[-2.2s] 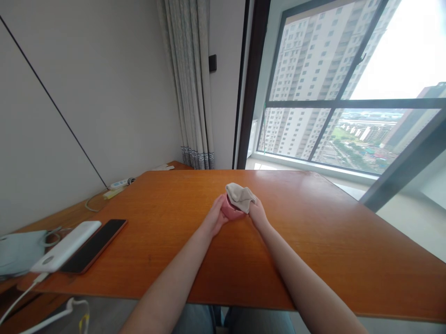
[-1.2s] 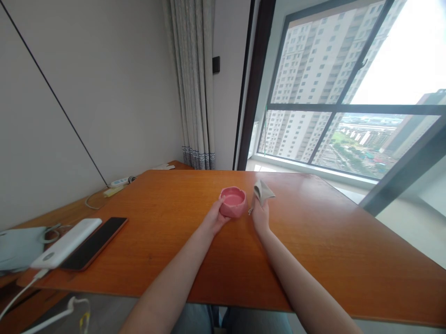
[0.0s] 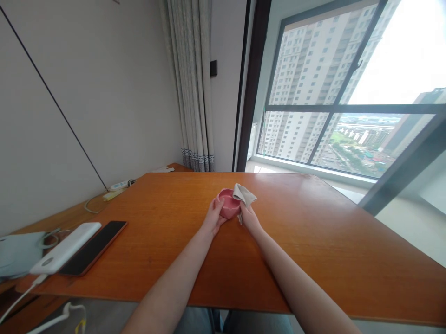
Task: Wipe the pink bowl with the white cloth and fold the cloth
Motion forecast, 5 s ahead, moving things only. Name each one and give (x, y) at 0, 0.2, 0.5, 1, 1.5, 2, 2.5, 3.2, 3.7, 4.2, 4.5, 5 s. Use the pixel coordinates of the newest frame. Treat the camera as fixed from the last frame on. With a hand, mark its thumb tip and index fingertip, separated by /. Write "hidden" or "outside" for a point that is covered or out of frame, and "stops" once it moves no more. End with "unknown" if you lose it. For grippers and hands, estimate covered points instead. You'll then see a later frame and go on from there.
pink bowl: (229, 204) (229, 204) (235, 213) (227, 201) (231, 209) (234, 209) (228, 204) (223, 203) (230, 206) (226, 202) (235, 207) (229, 203)
white cloth: (244, 195) (244, 195) (241, 195) (243, 196) (242, 193) (243, 192) (242, 194) (237, 191) (244, 194) (242, 205) (247, 201) (244, 201)
left hand: (225, 199)/(221, 196) (230, 203)/(219, 195) (226, 199)/(231, 201) (224, 199)/(220, 192) (224, 201)/(228, 201) (222, 197)/(233, 200) (222, 198)/(222, 196) (214, 194)/(217, 191) (221, 197)/(224, 193) (217, 197)/(222, 197) (225, 200)/(227, 202) (224, 200)/(222, 201)
right hand: (240, 200)/(239, 193) (240, 201)/(240, 193) (244, 202)/(239, 195) (239, 200)/(237, 195) (240, 199)/(237, 193) (244, 198)/(240, 192) (239, 200)/(239, 192) (237, 201)/(235, 192) (242, 197)/(239, 191) (235, 201)/(230, 197) (242, 199)/(237, 197) (243, 198)/(237, 195)

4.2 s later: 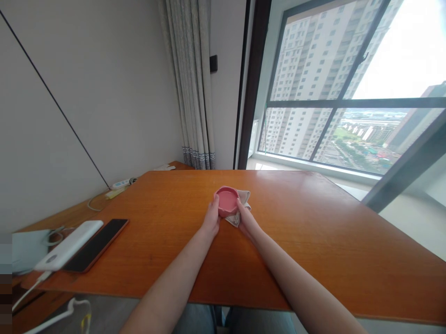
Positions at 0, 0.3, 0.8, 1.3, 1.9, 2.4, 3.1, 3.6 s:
pink bowl: (226, 200) (235, 205) (229, 201) (235, 202) (238, 208) (238, 203) stops
left hand: (217, 195)/(222, 195) (225, 198)/(227, 200) (224, 198)/(222, 199) (228, 198)/(233, 203) (226, 197)/(234, 206) (225, 197)/(237, 205) (230, 200)/(232, 201) (230, 200)/(229, 204)
right hand: (235, 199)/(231, 195) (242, 197)/(237, 195) (243, 196)/(237, 193) (246, 196)/(241, 196) (242, 199)/(237, 198) (243, 197)/(238, 195) stops

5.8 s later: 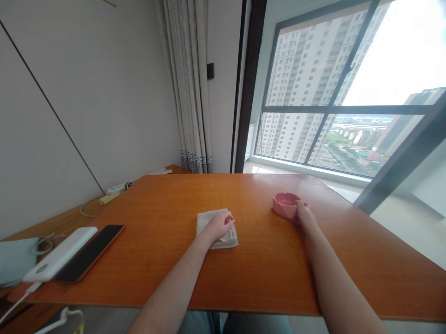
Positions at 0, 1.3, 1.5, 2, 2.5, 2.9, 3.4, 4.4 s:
white cloth: (217, 229) (216, 230) (224, 231) (198, 217) (215, 218) (224, 210) (229, 214) (219, 216)
left hand: (234, 222)/(234, 224) (233, 236)/(231, 235) (225, 211)/(223, 212) (188, 201)/(186, 198) (202, 194)/(206, 196) (190, 203)/(190, 203) (206, 226)/(210, 223) (191, 222)/(191, 222)
right hand: (295, 201)/(299, 203) (298, 207)/(297, 208) (301, 199)/(308, 198) (222, 242)/(216, 231) (228, 228)/(232, 230) (249, 216)/(250, 220) (231, 226)/(227, 215) (255, 214)/(249, 213)

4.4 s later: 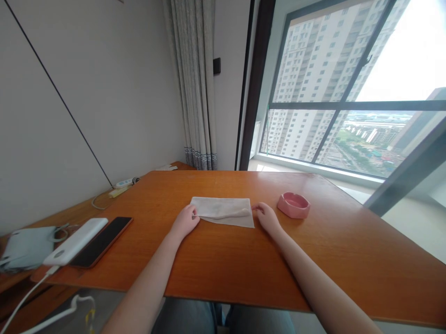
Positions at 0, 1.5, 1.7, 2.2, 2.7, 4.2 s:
white cloth: (223, 212) (222, 213) (222, 213) (221, 212) (229, 214) (244, 217)
left hand: (196, 217)/(196, 217) (197, 215)/(188, 213) (200, 217)/(192, 222) (194, 211)/(192, 215) (206, 203)/(206, 196) (240, 216)/(234, 205)
right hand: (259, 211)/(253, 210) (244, 222)/(251, 227) (245, 222)/(251, 228) (245, 223)/(252, 228) (245, 225)/(251, 225) (248, 214)/(253, 215)

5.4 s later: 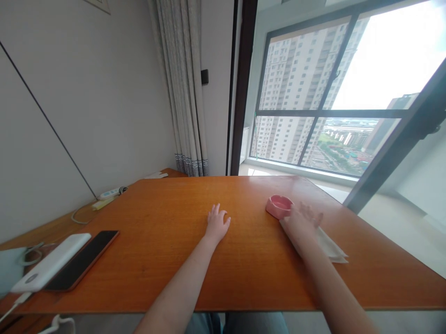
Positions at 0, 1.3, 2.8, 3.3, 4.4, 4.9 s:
pink bowl: (279, 207) (279, 207) (278, 207) (250, 202) (145, 210) (143, 212)
white cloth: (325, 245) (325, 245) (325, 245) (325, 245) (325, 245) (305, 241)
left hand: (229, 218)/(228, 216) (225, 223)/(229, 223) (231, 225)/(230, 226) (234, 225)/(235, 206) (153, 220)/(147, 219) (150, 222)/(144, 220)
right hand: (289, 217)/(290, 208) (224, 220)/(219, 218) (272, 206)/(282, 209) (248, 213)/(253, 208) (240, 217)/(238, 210) (295, 211)/(296, 209)

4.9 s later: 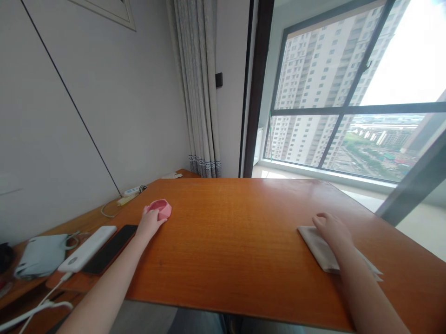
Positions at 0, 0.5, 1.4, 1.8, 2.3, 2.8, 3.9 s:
white cloth: (328, 250) (322, 247) (189, 249) (147, 245) (138, 246) stops
left hand: (167, 218)/(161, 216) (193, 227)/(193, 223) (185, 237)/(184, 234) (134, 237)/(133, 232) (194, 230)/(197, 225) (238, 230)/(242, 228) (239, 231)/(241, 231)
right hand: (315, 217)/(317, 216) (321, 234)/(323, 235) (223, 247)/(222, 238) (231, 248)/(231, 247) (237, 226)/(235, 219) (238, 228)/(234, 224) (237, 227)/(235, 226)

